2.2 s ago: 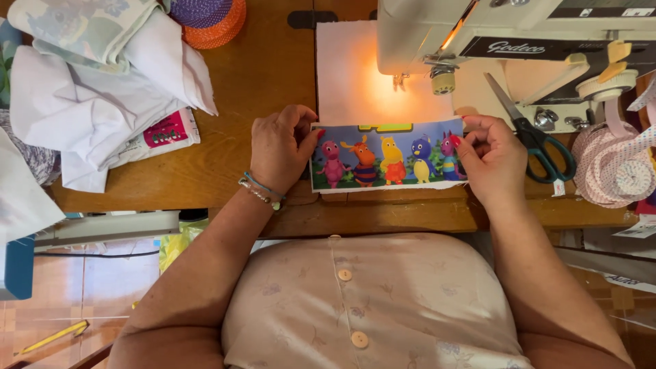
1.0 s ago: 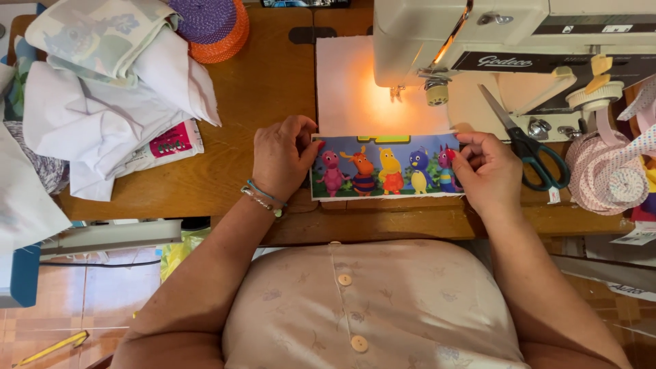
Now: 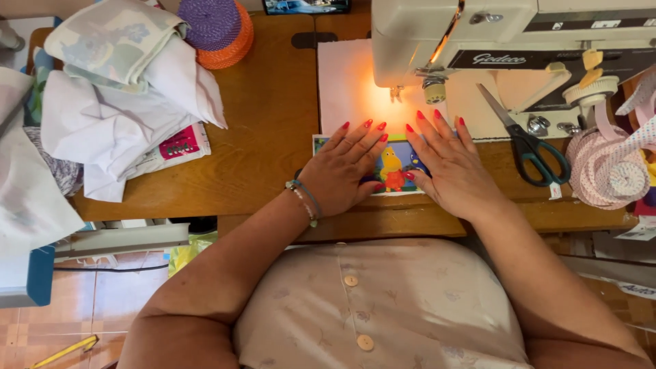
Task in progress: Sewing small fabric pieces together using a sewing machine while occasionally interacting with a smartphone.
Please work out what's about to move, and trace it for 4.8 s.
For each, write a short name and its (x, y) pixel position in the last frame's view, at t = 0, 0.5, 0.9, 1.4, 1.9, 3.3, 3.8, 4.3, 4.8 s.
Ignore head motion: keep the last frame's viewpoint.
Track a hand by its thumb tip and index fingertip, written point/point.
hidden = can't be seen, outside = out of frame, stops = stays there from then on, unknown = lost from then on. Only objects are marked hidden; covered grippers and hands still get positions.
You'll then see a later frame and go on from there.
left hand: (382, 186)/(386, 140) (379, 180)/(385, 139) (376, 139)/(371, 130) (378, 135)/(370, 128) (377, 133)/(367, 126) unknown
right hand: (410, 171)/(409, 133) (412, 165)/(408, 130) (423, 140)/(433, 126) (427, 134)/(438, 128) (432, 133)/(440, 126) outside unknown

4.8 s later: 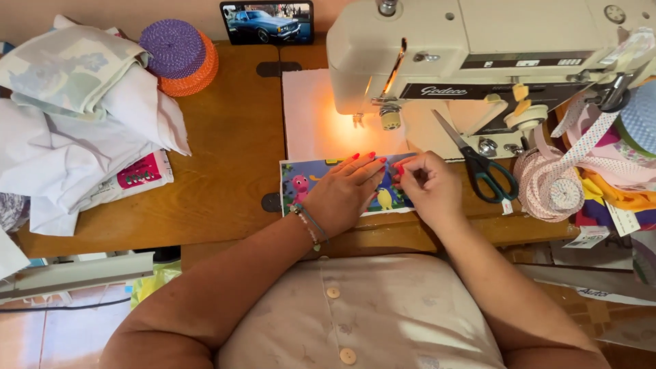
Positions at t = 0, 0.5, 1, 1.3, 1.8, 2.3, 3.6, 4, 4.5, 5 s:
left hand: (374, 188)/(382, 172) (374, 191)/(382, 173) (377, 194)/(379, 175) (376, 193)/(378, 174) (374, 193)/(378, 174) (374, 195)/(378, 175) (380, 210)/(386, 168) (388, 225)/(395, 173) (389, 222)/(401, 178) (323, 193)/(328, 177)
right hand: (404, 172)/(408, 167) (409, 174)/(406, 166) (407, 173)/(398, 169) (406, 170)/(396, 166) (404, 172)/(396, 166) (400, 172)/(394, 168) (407, 183)/(407, 171) (567, 203)/(567, 198) outside (593, 201)/(596, 190)

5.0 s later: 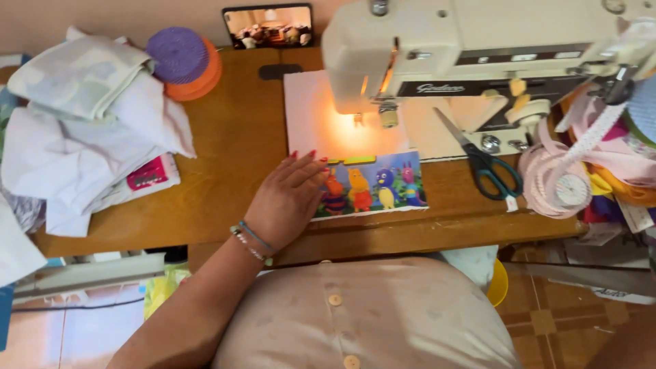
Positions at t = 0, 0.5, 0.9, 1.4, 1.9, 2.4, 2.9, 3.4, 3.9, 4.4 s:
left hand: (324, 190)/(328, 174) (337, 195)/(341, 181) (335, 197)/(341, 181) (337, 197)/(342, 181) (337, 198)/(339, 178) (338, 199)/(337, 178) (339, 200)/(338, 180) (337, 200)/(336, 179) (353, 224)/(349, 171) (349, 220)/(353, 175)
right hand: (601, 194)/(603, 183) (358, 168)/(355, 165) (362, 168)/(361, 165) (366, 178)/(363, 175) (366, 176)/(365, 171) (366, 173)/(362, 171) (360, 176)/(355, 173) (367, 179)/(367, 169) (399, 210)/(396, 200) (519, 229)/(519, 224)

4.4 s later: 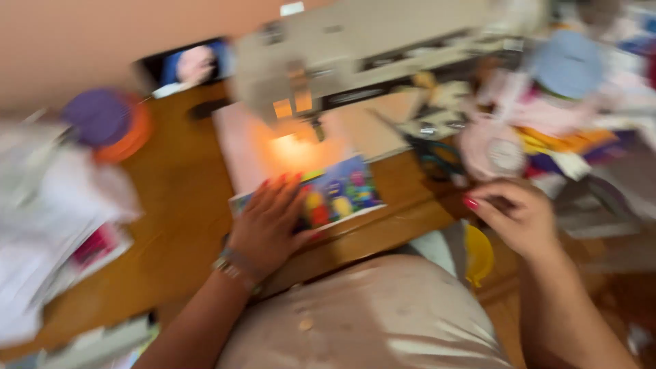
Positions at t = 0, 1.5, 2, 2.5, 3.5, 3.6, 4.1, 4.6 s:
left hand: (316, 234)/(308, 190) (230, 234)/(222, 214) (229, 234)/(221, 214) (247, 233)/(242, 215) (269, 229)/(262, 208) stops

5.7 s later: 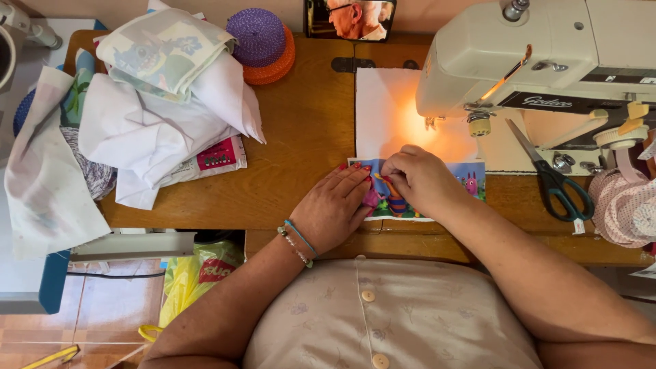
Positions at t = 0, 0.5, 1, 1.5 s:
right hand: (393, 175)/(387, 171) (391, 174)/(387, 171) (395, 175)/(391, 172) (404, 191)/(395, 185)

